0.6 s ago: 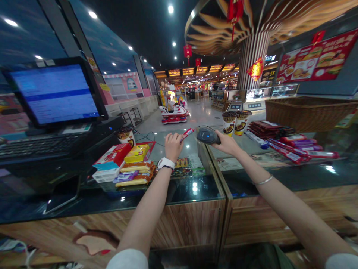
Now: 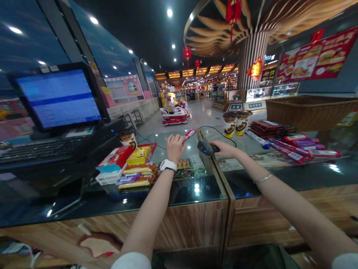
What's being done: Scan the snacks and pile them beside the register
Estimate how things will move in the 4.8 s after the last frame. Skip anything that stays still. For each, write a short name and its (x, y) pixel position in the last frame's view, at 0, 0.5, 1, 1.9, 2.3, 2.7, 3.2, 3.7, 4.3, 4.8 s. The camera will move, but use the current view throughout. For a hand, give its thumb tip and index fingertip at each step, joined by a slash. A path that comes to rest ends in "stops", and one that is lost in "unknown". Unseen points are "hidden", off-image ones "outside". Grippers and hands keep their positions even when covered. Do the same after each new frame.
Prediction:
red snack stick: (189, 135) (192, 137) (199, 139) (189, 152) (174, 152) (169, 158) (163, 162) (162, 158) (155, 157) (156, 158)
left hand: (184, 141)/(186, 139) (187, 142)/(189, 139) (193, 144)/(196, 141) (185, 158)/(187, 155) (168, 164)/(174, 156) (166, 167)/(168, 166) (162, 172)/(161, 167) (156, 174)/(158, 168) stops
right hand: (215, 154)/(209, 146) (216, 156)/(208, 148) (210, 145)/(205, 134) (197, 152)/(192, 150) (179, 150)/(174, 150) (182, 162)/(172, 159) (168, 169)/(161, 164) (165, 164)/(160, 159) (159, 169)/(152, 162) (166, 170)/(154, 165)

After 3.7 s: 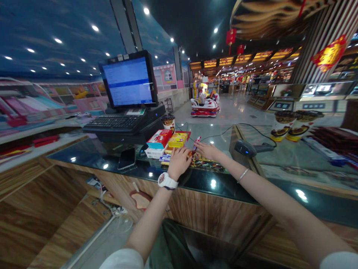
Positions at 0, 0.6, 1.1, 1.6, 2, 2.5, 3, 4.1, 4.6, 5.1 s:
red snack stick: (196, 144) (189, 141) (190, 143) (188, 141) (189, 137) stops
yellow and white snack cup with brown lid: (282, 126) (282, 126) (282, 126) (282, 126) (282, 126) (282, 126) (282, 126) (276, 117) (278, 118) (284, 123)
left hand: (191, 156)/(192, 152) (190, 156)/(191, 152) (189, 157)/(191, 150) (190, 157)/(191, 150) (201, 154)/(200, 147) (238, 152)/(238, 144) (269, 147)/(270, 138) (272, 131)/(269, 119) (275, 130)/(274, 120) (286, 134)/(277, 127)
right hand: (197, 150)/(193, 144) (192, 153)/(186, 146) (198, 155)/(187, 149) (196, 154)/(187, 147) (207, 156)/(201, 145) (245, 154)/(239, 140) (274, 146)/(271, 133) (278, 134)/(284, 117) (278, 136)/(278, 121) (287, 139)/(288, 128)

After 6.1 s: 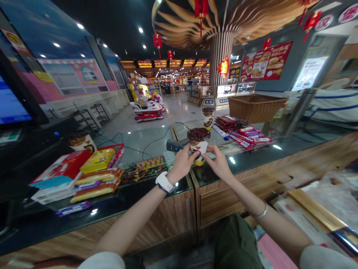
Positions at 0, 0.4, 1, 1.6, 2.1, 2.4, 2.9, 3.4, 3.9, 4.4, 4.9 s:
yellow and white snack cup with brown lid: (199, 145) (182, 152) (160, 138) (154, 135) (160, 127) (160, 134) (161, 138) (161, 140) (153, 140) (165, 144) (168, 139)
left hand: (198, 152)/(197, 145) (185, 162)/(182, 154) (166, 142)/(161, 139) (158, 137)/(157, 136) (152, 133)/(140, 128) (158, 141)/(152, 126) (158, 145)/(157, 133) (156, 145)/(157, 134) (157, 146)/(161, 134) (162, 148)/(170, 139) (166, 147)/(163, 132)
right hand: (202, 155)/(206, 149) (194, 173)/(191, 157) (176, 155)/(165, 140) (161, 150)/(159, 132) (168, 141)/(170, 127) (172, 141)/(168, 130) (172, 142)/(168, 130) (171, 145)/(169, 134) (166, 145)/(165, 139) (172, 144)/(163, 132) (175, 142)/(169, 129)

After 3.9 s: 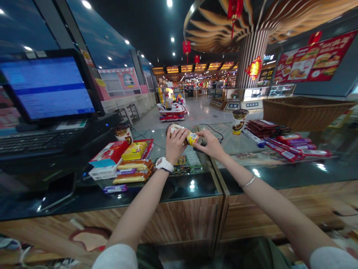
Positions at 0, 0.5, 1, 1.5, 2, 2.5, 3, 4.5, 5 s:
yellow and white snack cup with brown lid: (185, 135) (196, 141) (199, 136) (199, 136) (199, 137) (198, 133) (196, 133) (185, 129) (186, 129)
left hand: (185, 142)/(191, 131) (190, 145)/(199, 137) (195, 144)/(193, 129) (194, 144)/(191, 132) (192, 144)/(192, 133) (187, 141)/(187, 131) (186, 141)/(186, 131) (178, 138)/(177, 131) (179, 138)/(177, 131)
right hand: (195, 143)/(195, 136) (200, 142)/(193, 130) (203, 140)/(199, 127) (202, 139)/(197, 128) (202, 140)/(197, 129) (218, 128)/(212, 124) (215, 150)/(205, 143) (207, 150)/(203, 142) (207, 150)/(204, 144)

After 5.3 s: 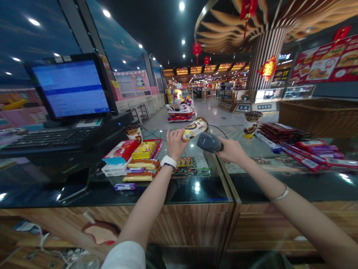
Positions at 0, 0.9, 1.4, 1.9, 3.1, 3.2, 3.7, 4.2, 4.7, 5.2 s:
handheld barcode scanner: (211, 143) (219, 146) (220, 146) (222, 149) stops
yellow and white snack cup with brown lid: (195, 129) (204, 132) (206, 131) (210, 131) (207, 143) (206, 143) (204, 142) (192, 140) (182, 138) (176, 136)
left hand: (188, 139)/(186, 132) (193, 141)/(192, 132) (194, 141)/(193, 131) (202, 143)/(197, 132) (209, 151)/(202, 136) (208, 151)/(202, 137) (204, 151)/(202, 140) (190, 150)/(189, 151) (175, 152)/(179, 148) (174, 142)/(170, 134)
right hand: (216, 151)/(214, 143) (226, 151)/(220, 144) (228, 147)/(220, 138) (220, 136)/(222, 126) (210, 147)/(214, 125) (212, 147)/(215, 125) (207, 151)/(213, 154) (197, 154)/(194, 152) (189, 158)/(180, 151) (178, 144)/(182, 134)

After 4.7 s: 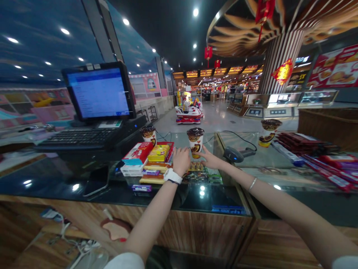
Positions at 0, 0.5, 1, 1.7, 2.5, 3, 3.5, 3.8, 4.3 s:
yellow and white snack cup with brown lid: (196, 142) (190, 140) (175, 132) (161, 135) (159, 138) (161, 138) (160, 137) (161, 138) (158, 133)
left hand: (189, 156)/(192, 152) (188, 146)/(184, 138) (173, 140)/(171, 130) (157, 141)/(158, 135) (155, 139)/(155, 132) (154, 142)/(156, 133) (156, 143)/(158, 134) (156, 144)/(158, 133) (166, 142)/(169, 131)
right hand: (202, 163)/(193, 155) (191, 148)/(196, 138) (177, 139)/(187, 123) (167, 140)/(165, 132) (163, 137)/(163, 133) (163, 141)/(163, 132) (164, 143)/(162, 132) (164, 144)/(162, 132) (176, 145)/(171, 131)

